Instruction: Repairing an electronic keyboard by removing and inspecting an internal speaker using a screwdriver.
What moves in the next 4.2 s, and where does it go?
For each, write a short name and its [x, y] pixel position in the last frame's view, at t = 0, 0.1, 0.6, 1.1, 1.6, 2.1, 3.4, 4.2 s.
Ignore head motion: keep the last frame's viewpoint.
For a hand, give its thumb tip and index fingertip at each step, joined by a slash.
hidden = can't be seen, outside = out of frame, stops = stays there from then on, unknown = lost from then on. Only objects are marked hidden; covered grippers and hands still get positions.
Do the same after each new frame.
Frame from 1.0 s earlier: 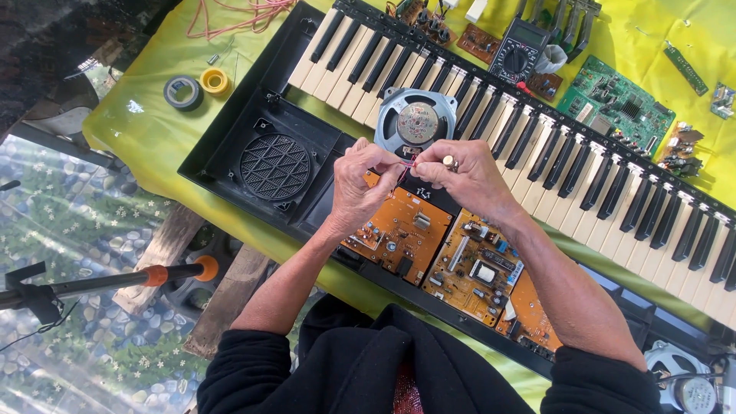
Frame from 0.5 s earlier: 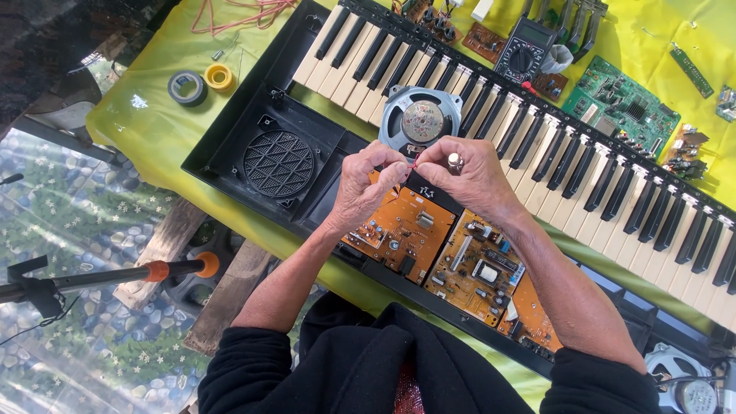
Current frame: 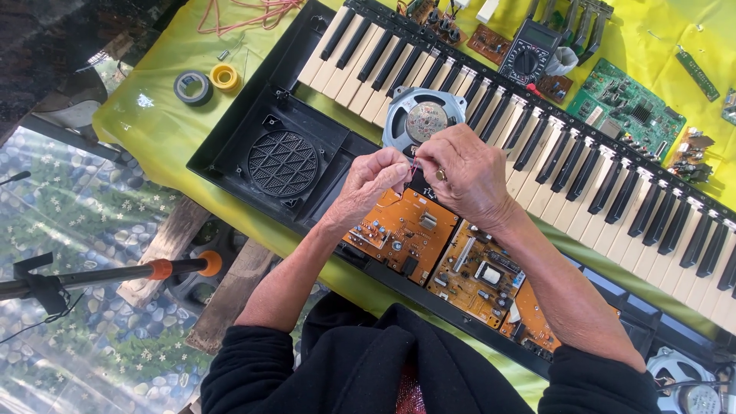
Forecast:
metal screwdriver: [469, 164] [480, 159] [475, 154] [479, 140] [450, 140] [480, 151] [476, 159] [475, 161]
left hand: [408, 167]/[411, 182] [406, 165]/[410, 180] [402, 164]/[408, 178] [403, 152]/[405, 154] [406, 150]/[404, 155] [407, 154]/[409, 151] [397, 155]/[395, 154] [403, 151]/[401, 152]
right hand: [423, 149]/[422, 154] [424, 150]/[425, 152] [412, 152]/[415, 155] [409, 143]/[421, 152] [414, 146]/[421, 163] [421, 143]/[427, 146] [419, 149]/[431, 156] [416, 150]/[426, 158]

